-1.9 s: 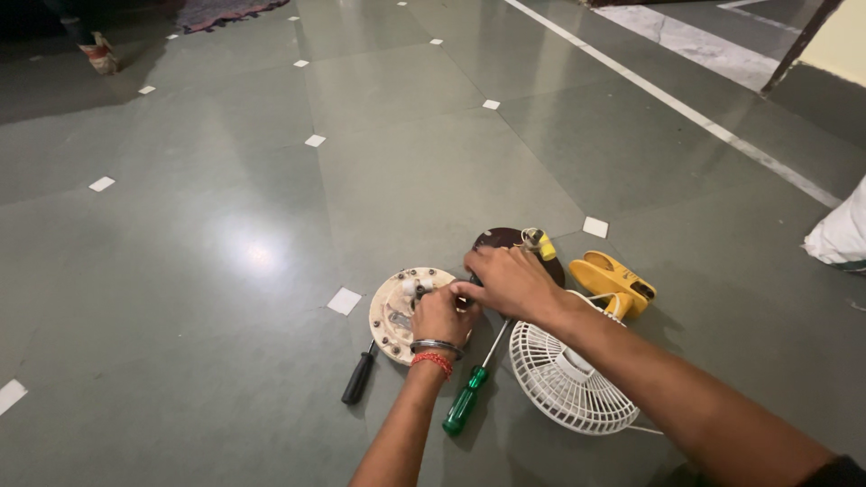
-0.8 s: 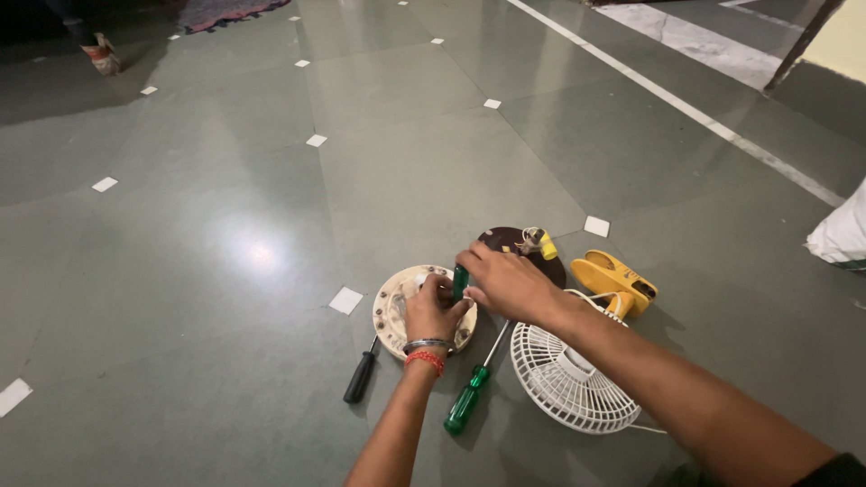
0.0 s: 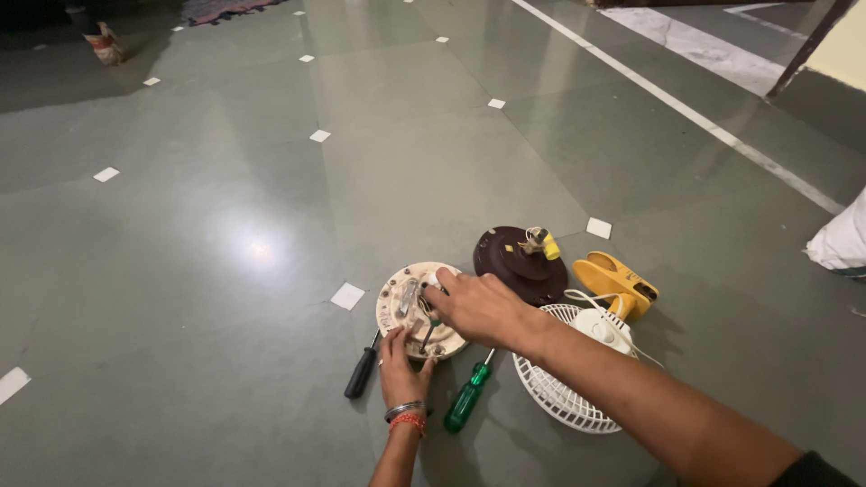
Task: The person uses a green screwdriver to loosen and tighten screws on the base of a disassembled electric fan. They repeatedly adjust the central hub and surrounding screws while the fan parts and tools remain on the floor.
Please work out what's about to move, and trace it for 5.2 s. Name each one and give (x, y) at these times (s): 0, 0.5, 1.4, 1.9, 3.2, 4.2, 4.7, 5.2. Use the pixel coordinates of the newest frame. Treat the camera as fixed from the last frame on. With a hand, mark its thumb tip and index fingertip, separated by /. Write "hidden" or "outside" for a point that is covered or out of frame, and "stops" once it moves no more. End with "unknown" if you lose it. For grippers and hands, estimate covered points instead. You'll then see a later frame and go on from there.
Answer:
small green screwdriver: (433, 322) (435, 325) (455, 324) (456, 324) (458, 330) (479, 315) stops
left hand: (434, 360)/(407, 328) (396, 352)/(375, 343) (412, 348)/(417, 354) stops
right hand: (435, 316)/(434, 296) (444, 313)/(436, 305) (464, 304)/(441, 291) (454, 304)/(461, 305) (459, 313)/(458, 307) (502, 308)/(496, 304) (491, 303)/(490, 304) (486, 305)/(486, 302)

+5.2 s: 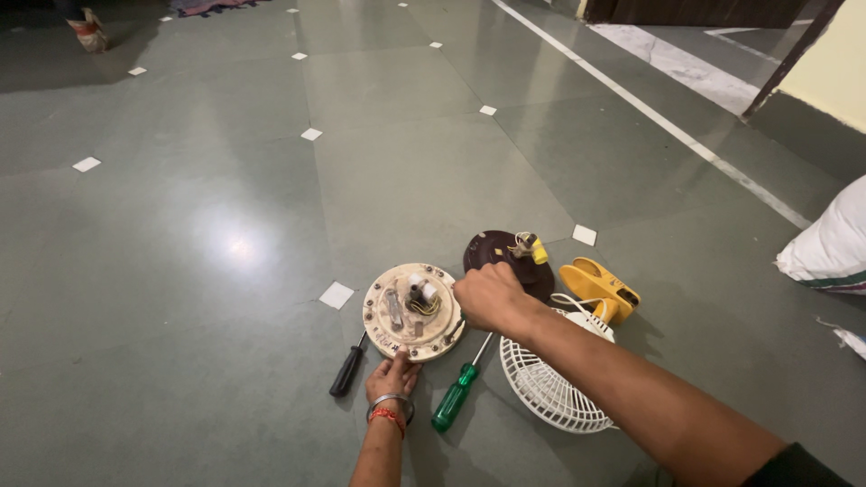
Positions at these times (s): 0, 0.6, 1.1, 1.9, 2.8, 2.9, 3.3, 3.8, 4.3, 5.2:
right hand: (476, 306)/(475, 303) (456, 307)/(459, 308) (458, 319)/(446, 311) (459, 310)/(462, 306) (484, 307)/(484, 306) (471, 305)/(474, 302) (460, 325)/(456, 313) (481, 292)/(479, 285) (472, 304)/(473, 299) (467, 304)/(473, 298)

